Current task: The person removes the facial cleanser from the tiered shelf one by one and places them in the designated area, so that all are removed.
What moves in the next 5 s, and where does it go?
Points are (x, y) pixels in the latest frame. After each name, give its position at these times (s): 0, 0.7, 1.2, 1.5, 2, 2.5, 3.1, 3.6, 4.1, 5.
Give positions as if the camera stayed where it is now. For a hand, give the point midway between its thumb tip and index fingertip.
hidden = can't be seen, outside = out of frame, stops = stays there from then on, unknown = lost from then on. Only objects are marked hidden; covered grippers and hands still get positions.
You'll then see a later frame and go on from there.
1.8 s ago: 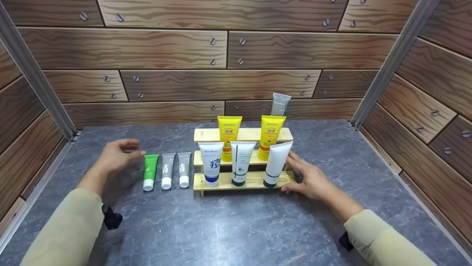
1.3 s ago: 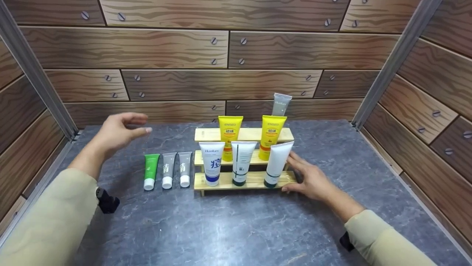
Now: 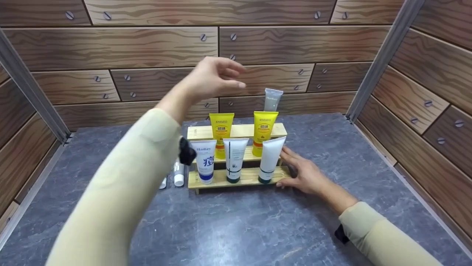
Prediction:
grey tube with white cap: (270, 109) (270, 109) (270, 109) (271, 108) (269, 108) (259, 101) (246, 81) (227, 70) (200, 69) (166, 91)
left hand: (252, 85) (283, 97) (283, 106) (282, 108) (279, 106) (271, 93) (255, 74) (238, 61) (212, 59) (176, 80)

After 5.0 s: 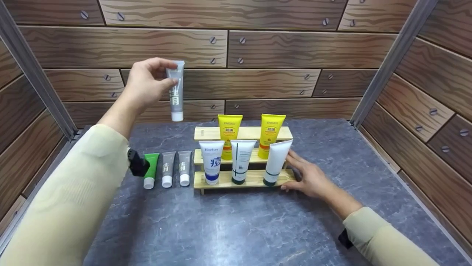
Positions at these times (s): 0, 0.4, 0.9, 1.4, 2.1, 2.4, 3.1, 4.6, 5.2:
grey tube with white cap: (176, 92) (164, 102) (152, 118) (141, 133) (127, 149) (126, 158) (128, 167) (133, 175) (132, 176)
left hand: (186, 81) (174, 91) (162, 106) (153, 119) (140, 135) (139, 143) (142, 153) (145, 161) (145, 164)

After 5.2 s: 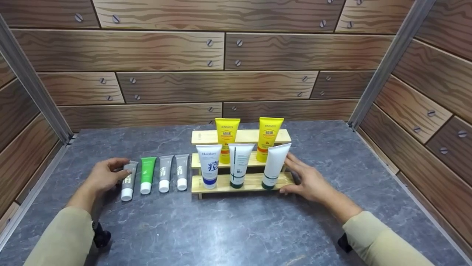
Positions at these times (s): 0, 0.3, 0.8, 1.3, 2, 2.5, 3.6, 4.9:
left hand: (142, 168) (141, 168) (141, 168) (138, 169) (135, 152) (166, 134) (235, 130) (238, 136)

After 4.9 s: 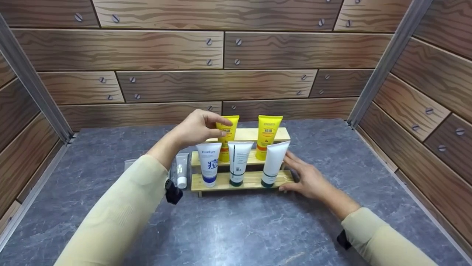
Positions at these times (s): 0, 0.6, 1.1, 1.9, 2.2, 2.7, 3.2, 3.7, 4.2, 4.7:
yellow tube with orange stripe: (226, 137) (226, 135) (222, 130) (182, 114) (163, 112) (144, 120) (128, 131) (115, 141) (105, 153) (103, 162)
left hand: (237, 134) (235, 131) (230, 122) (188, 107) (168, 103) (146, 106) (133, 115) (123, 124) (115, 135) (115, 143)

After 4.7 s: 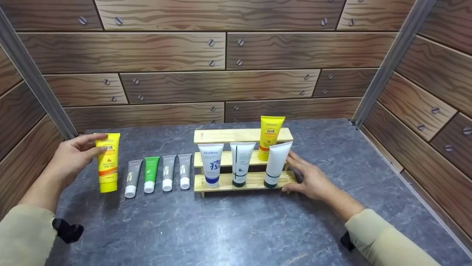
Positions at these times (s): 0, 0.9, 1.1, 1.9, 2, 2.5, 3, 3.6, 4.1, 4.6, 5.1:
yellow tube with orange stripe: (108, 163) (109, 170) (108, 171) (111, 177) (112, 177) (114, 178) (112, 181) (111, 182) stops
left hand: (119, 144) (121, 153) (120, 154) (123, 160) (124, 161) (126, 164) (123, 168) (121, 169) (118, 171) (117, 169) (128, 150)

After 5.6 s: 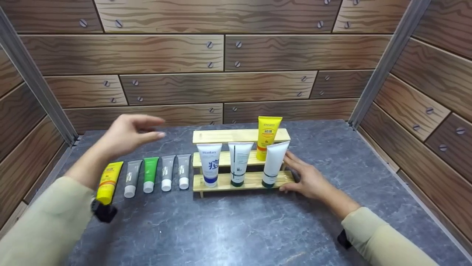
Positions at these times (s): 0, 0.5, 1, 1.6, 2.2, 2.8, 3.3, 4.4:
yellow tube with orange stripe: (266, 138) (266, 138) (266, 138) (266, 139) (266, 138) (266, 138) (260, 127) (198, 105)
left hand: (175, 134) (232, 125) (269, 125) (279, 129) (276, 133) (273, 132) (266, 120) (201, 98)

